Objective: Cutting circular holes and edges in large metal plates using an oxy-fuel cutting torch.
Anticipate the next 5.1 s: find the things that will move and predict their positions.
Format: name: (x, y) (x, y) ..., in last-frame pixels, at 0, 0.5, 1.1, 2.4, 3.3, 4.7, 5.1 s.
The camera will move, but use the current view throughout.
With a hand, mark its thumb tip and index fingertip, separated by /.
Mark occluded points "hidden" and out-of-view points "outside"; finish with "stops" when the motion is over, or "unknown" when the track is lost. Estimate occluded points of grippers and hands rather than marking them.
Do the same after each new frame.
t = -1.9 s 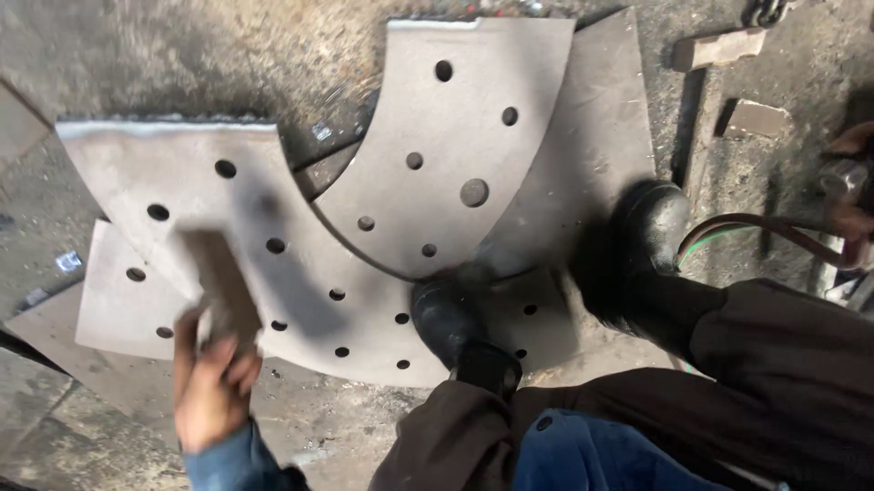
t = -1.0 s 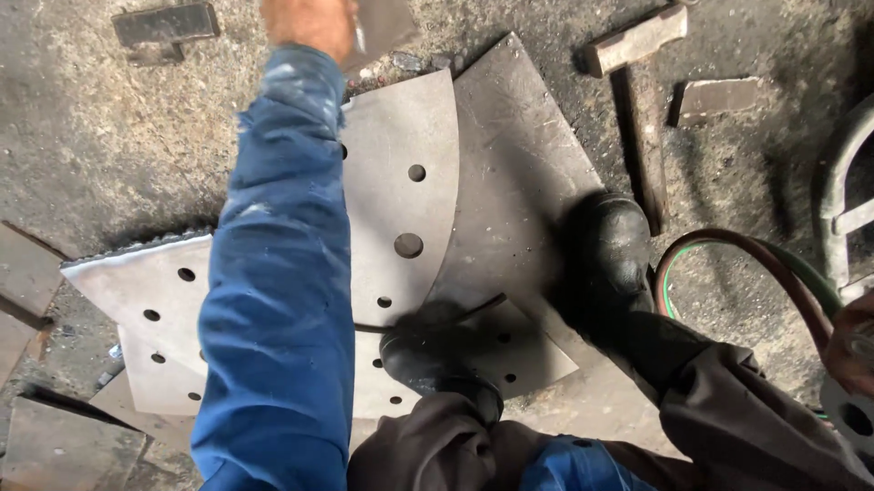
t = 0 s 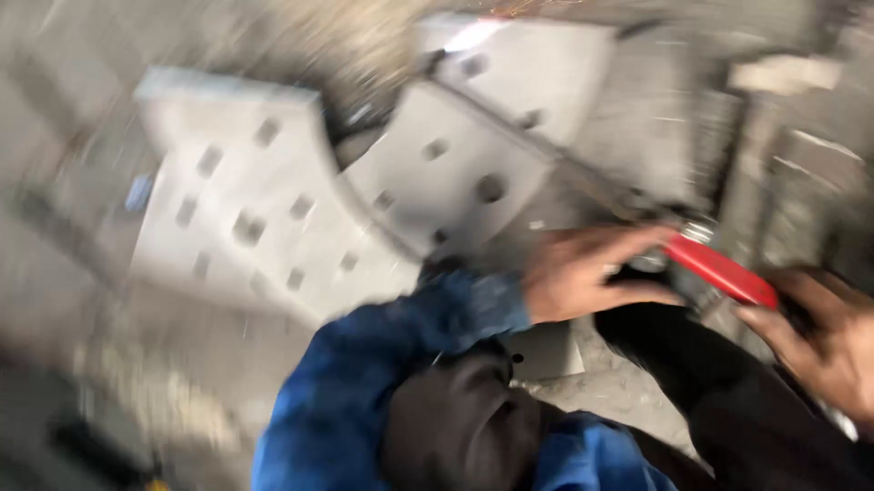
red-handled cutting torch: (672, 243) (707, 212) (665, 215) (651, 216) stops
left hand: (665, 302)/(667, 226) (678, 269)/(700, 226) (652, 259)/(667, 217) (648, 249)/(649, 216) (651, 246)/(639, 220) stops
right hand: (747, 310)/(768, 294) (788, 299)/(809, 291) (731, 301)/(762, 277) (716, 302)/(747, 281) stops

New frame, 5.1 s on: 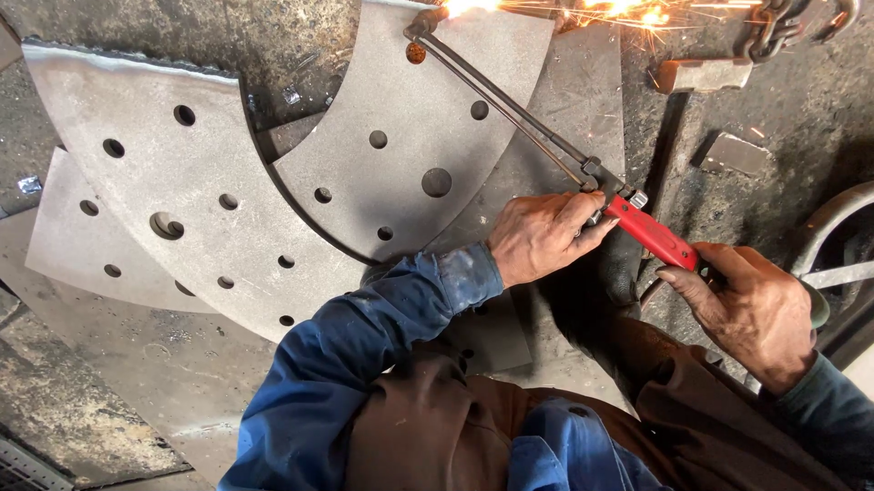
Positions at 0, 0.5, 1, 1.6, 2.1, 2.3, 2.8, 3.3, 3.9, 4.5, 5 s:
left hand: (610, 227)/(597, 199) (611, 228)/(599, 199) (614, 229)/(604, 198) (614, 231)/(604, 198) (614, 232)/(607, 197) (614, 232)/(607, 197) (616, 230)/(609, 196) (617, 233)/(608, 201) (620, 235)/(610, 205) (623, 238)/(609, 207) (623, 241)/(609, 212)

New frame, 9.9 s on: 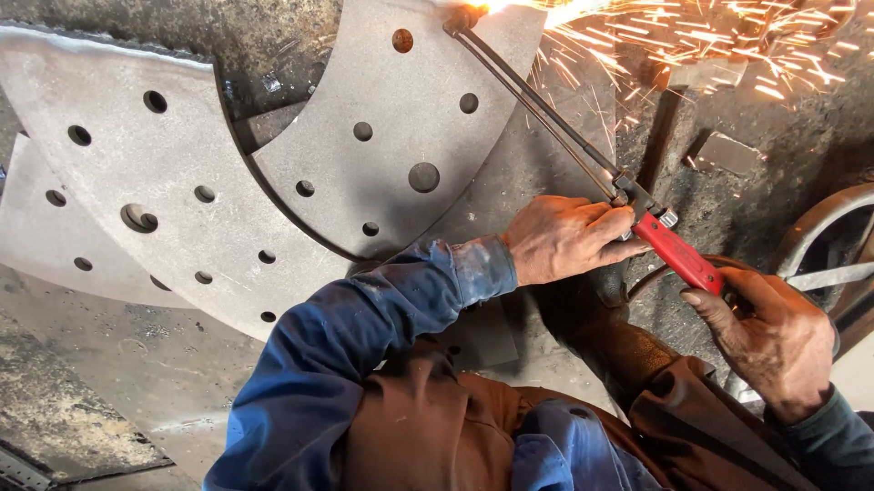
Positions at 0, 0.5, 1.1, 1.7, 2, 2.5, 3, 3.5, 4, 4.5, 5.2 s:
right hand: (689, 299)/(713, 272) (690, 298)/(715, 275) (689, 298)/(717, 276) (693, 300)/(722, 276) (694, 299)/(723, 277) (692, 300)/(722, 273) (694, 299)/(723, 276) (693, 301)/(722, 274) (695, 303)/(726, 280) (696, 304)/(729, 281) (698, 306)/(731, 285)

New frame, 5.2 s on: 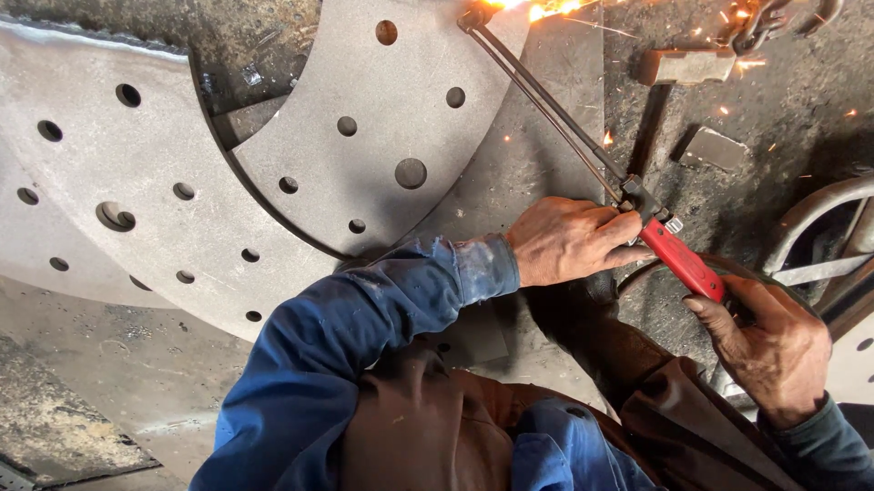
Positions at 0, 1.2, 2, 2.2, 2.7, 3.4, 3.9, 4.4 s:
right hand: (691, 304)/(724, 283) (692, 305)/(728, 284) (694, 310)/(726, 286) (695, 309)/(728, 286) (697, 310)/(732, 292) stops

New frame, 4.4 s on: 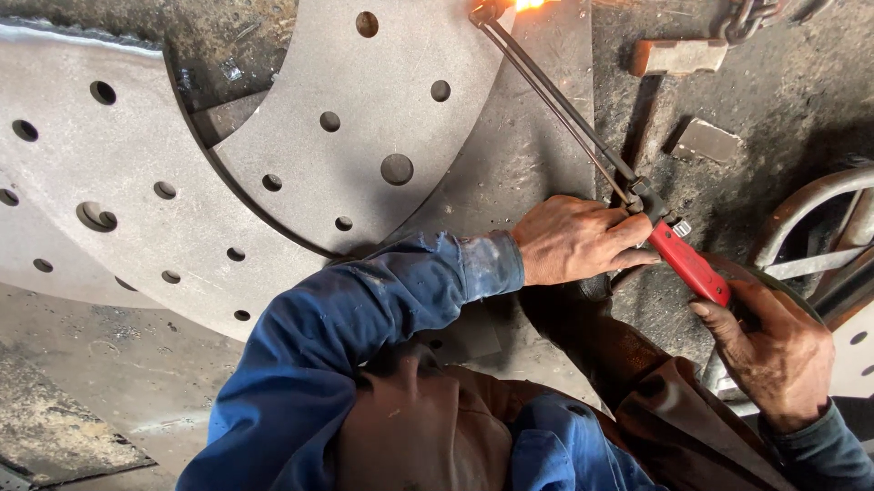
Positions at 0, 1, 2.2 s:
red-handled cutting torch: (651, 215) (636, 204) (635, 205)
left hand: (645, 264)/(632, 233) (637, 247)/(621, 214) (638, 248)/(615, 220)
right hand: (696, 309)/(731, 287) (688, 294)/(714, 265) (685, 294)/(706, 263)

